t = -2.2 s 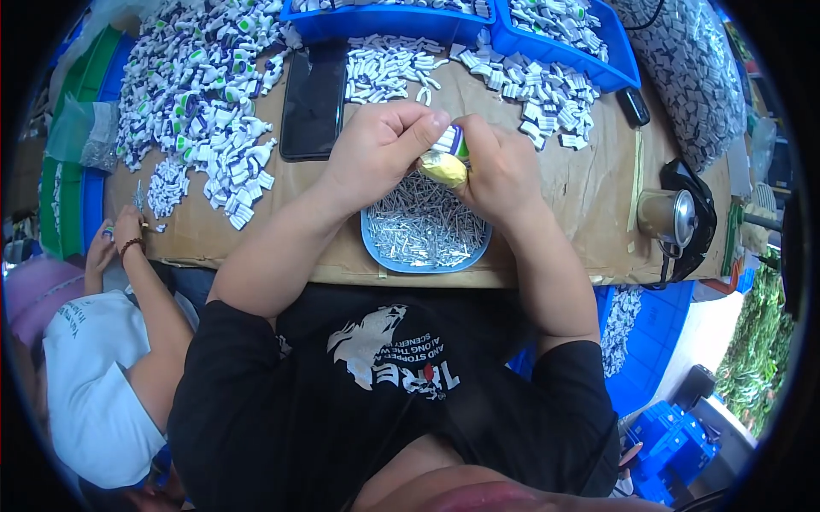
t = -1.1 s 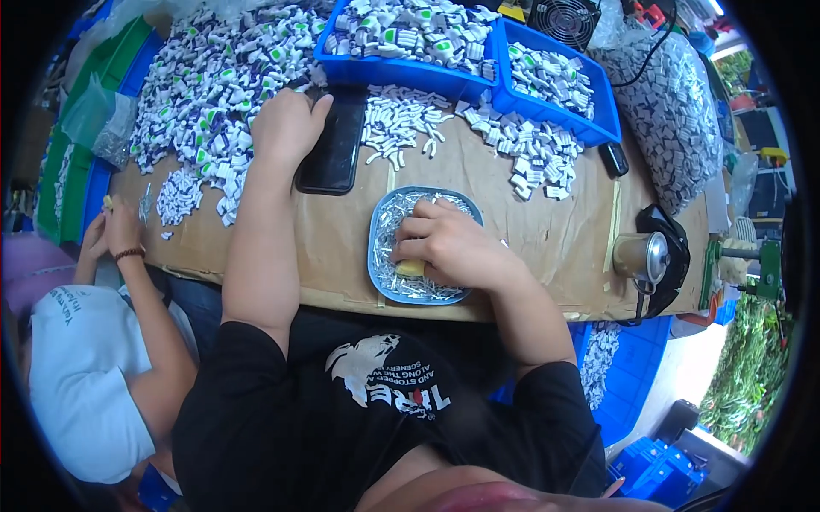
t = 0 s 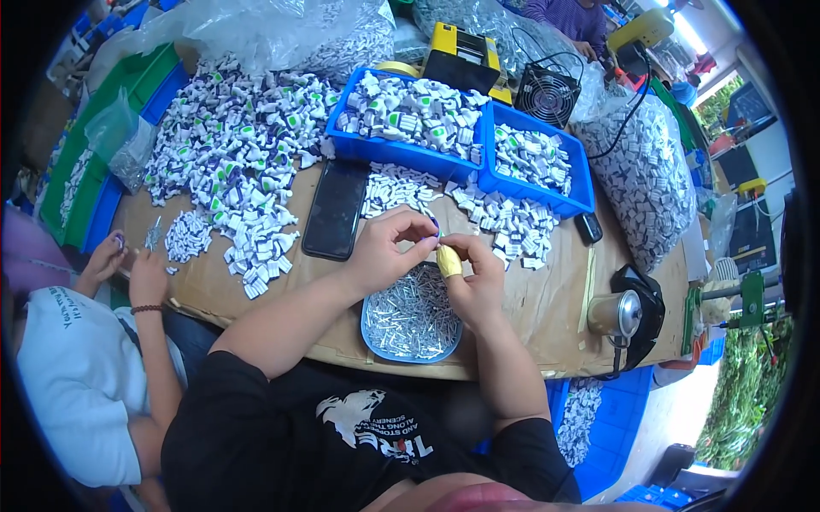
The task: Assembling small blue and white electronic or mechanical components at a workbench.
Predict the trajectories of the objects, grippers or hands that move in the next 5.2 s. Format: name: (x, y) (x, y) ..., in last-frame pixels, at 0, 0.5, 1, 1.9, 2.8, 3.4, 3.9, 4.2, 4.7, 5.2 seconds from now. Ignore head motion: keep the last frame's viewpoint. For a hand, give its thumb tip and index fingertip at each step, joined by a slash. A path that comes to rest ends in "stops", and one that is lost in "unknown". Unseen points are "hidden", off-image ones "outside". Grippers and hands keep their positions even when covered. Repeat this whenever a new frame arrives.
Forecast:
white, purple and green plastic toy hand body: (433, 228) (433, 228) (442, 232) (463, 253) (477, 283) (468, 235) (472, 230) (441, 232) stops
left hand: (432, 242)/(434, 232) (432, 245)/(434, 235) (430, 249)/(437, 241) (383, 237)/(386, 226) (372, 240)/(371, 232) (425, 226)/(430, 220) (426, 226)/(429, 224) (426, 233)/(428, 226) (426, 234)/(429, 220) (424, 233)/(430, 218)
right hand: (449, 261)/(444, 241) (450, 260)/(445, 240) (442, 262)/(448, 231) (471, 271)/(466, 249) (479, 305)/(481, 275) (455, 249)/(478, 208) (457, 250)/(477, 208) (447, 249)/(442, 217) (446, 251)/(437, 217) (446, 248)/(447, 226)

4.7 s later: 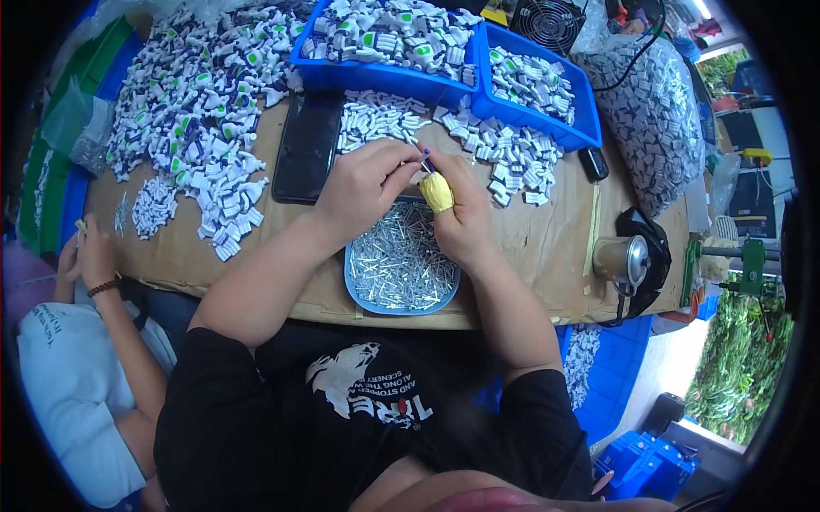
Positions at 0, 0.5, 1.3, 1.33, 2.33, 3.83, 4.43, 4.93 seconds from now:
white, purple and green plastic toy hand body: (427, 161) (430, 168) (419, 177) (420, 177) (435, 187) (441, 200) hidden hidden
white ribbed plastic finger piece: hidden (391, 161) (410, 155) (411, 156) (428, 185) (428, 201) hidden hidden
left hand: (413, 168)/(416, 151) (410, 167)/(416, 149) (404, 144)/(423, 125) (406, 146)/(425, 127) (423, 200)/(426, 153) (427, 187)/(422, 215) (376, 174)/(360, 166) (387, 168)/(382, 164)
right hand: (437, 186)/(425, 147) (438, 183)/(437, 157) (420, 198)/(426, 167) (420, 199)/(425, 168) (418, 206)/(421, 166) (416, 220)/(433, 185) (521, 155)/(543, 130) (475, 179)/(462, 152)

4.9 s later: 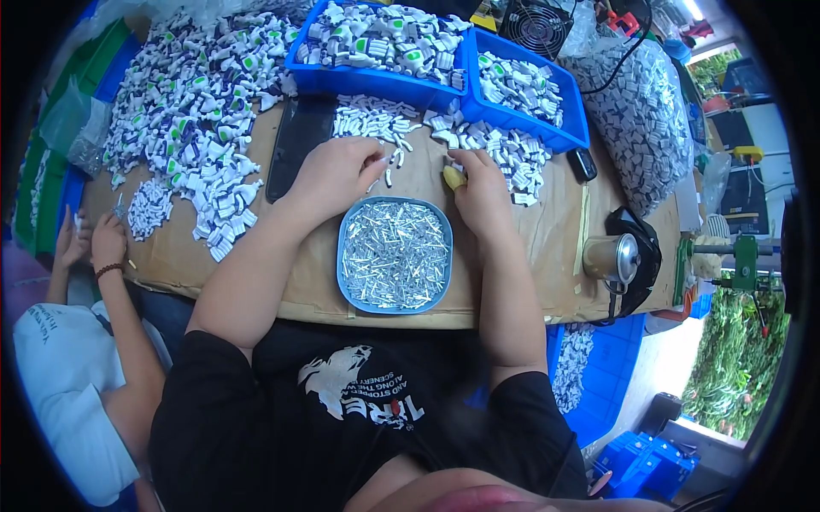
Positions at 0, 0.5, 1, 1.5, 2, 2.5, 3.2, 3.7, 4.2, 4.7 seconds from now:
white, purple and green plastic toy hand body: hidden hidden hidden hidden hidden (244, 101) (410, 158) (421, 170) (429, 180) (430, 186)
left hand: (380, 169)/(374, 165) (374, 145)/(388, 146) (322, 93)/(318, 117) (340, 162)/(327, 146) (258, 87)/(272, 93) (233, 104)/(254, 104) (417, 176)/(404, 189) (424, 192)/(412, 190) (421, 198)/(413, 190) (416, 201)/(403, 189)
right hand: (466, 180)/(453, 154) (453, 180)/(450, 162) (403, 271)/(384, 250) (413, 272)/(386, 260) (412, 240)/(389, 232) (412, 244)/(386, 235) (421, 204)/(414, 181) (453, 192)/(458, 175) (444, 199)/(444, 184) (452, 207)/(445, 202)

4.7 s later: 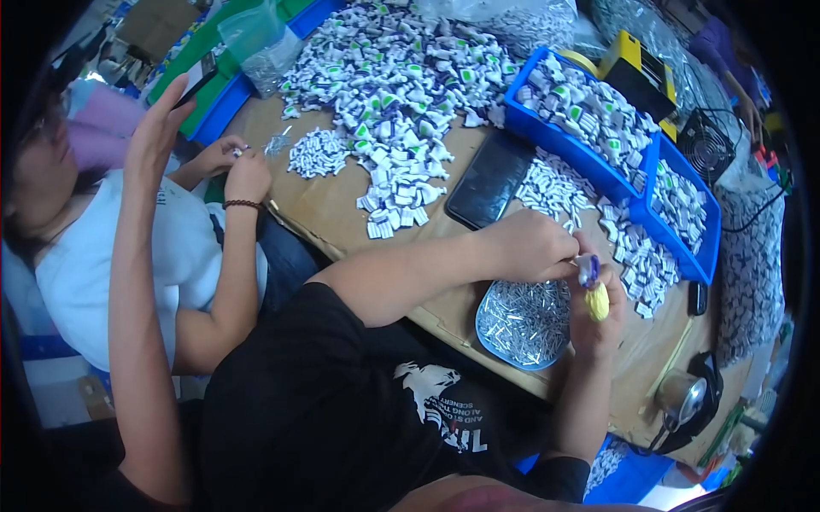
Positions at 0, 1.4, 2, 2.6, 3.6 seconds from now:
white, purple and green plastic toy hand body: (587, 268) (589, 250) (587, 258) (587, 252) (612, 260)
left hand: (569, 273)/(562, 258) (573, 236)/(588, 209) (570, 242)/(578, 230) (573, 245)/(581, 233) (585, 296)/(601, 282)
right hand: (599, 295)/(594, 287) (581, 270)/(599, 236) (577, 278)/(598, 238) (579, 268)/(594, 234) (612, 276)/(623, 248)

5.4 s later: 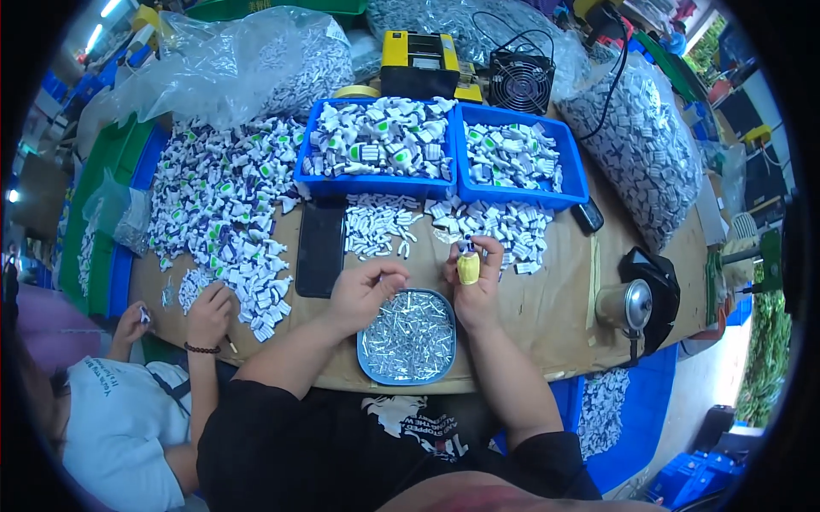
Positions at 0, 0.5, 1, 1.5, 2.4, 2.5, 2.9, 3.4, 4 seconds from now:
white, purple and green plastic toy hand body: (466, 246) (458, 250) (442, 260) (415, 267) (420, 271) (426, 269) (437, 256) (438, 255) (428, 258)
left hand: (401, 282)/(405, 281) (400, 266)/(402, 252) (405, 281)/(409, 271) (401, 269)/(404, 259) (403, 268)/(408, 264) (406, 272)/(416, 272) (414, 285)/(421, 274) (421, 281)/(433, 248) (419, 281)/(422, 249)
right hand: (461, 259)/(473, 240) (456, 263)/(465, 249) (442, 276)/(448, 250) (416, 283)/(416, 257) (419, 281)/(418, 257) (422, 279)/(422, 251) (435, 267)/(435, 234) (441, 265)/(436, 236) (434, 269)/(429, 242)

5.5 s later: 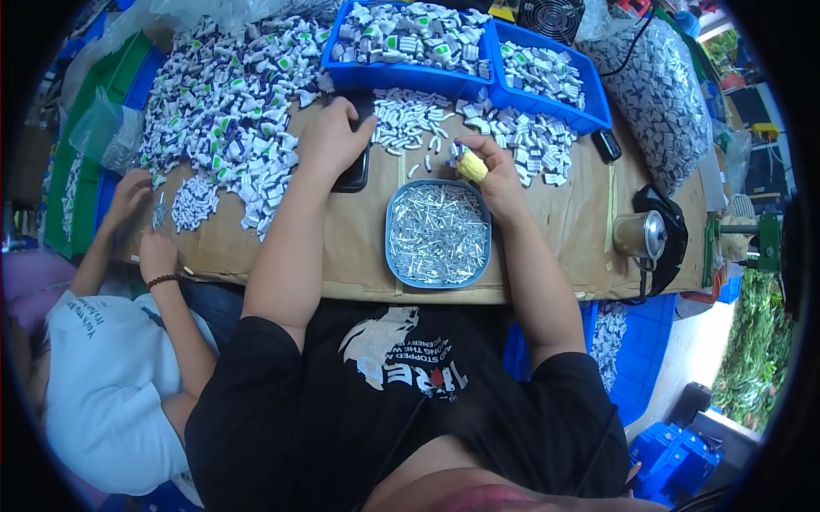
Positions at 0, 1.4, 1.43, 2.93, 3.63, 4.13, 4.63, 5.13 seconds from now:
white, purple and green plastic toy hand body: (457, 152) (448, 182) (447, 183) (463, 182) (464, 181) (472, 171) (478, 160) hidden
white ribbed plastic finger piece: hidden (440, 184) (440, 185) (454, 185) (453, 187) (461, 174) hidden hidden
left hand: (372, 120)/(351, 120) (438, 178)/(432, 188) (439, 179)/(432, 189) (461, 171)/(447, 190) (453, 178)/(443, 187) (467, 198)/(466, 172) (468, 181)/(481, 157) (450, 148)/(452, 146)
right hand: (460, 161)/(458, 142) (457, 192)/(448, 172) (457, 192)/(449, 173) (474, 188)/(465, 171) (477, 190)/(465, 165) (487, 188)/(482, 159) (499, 173)/(491, 153) (474, 177)/(468, 155)

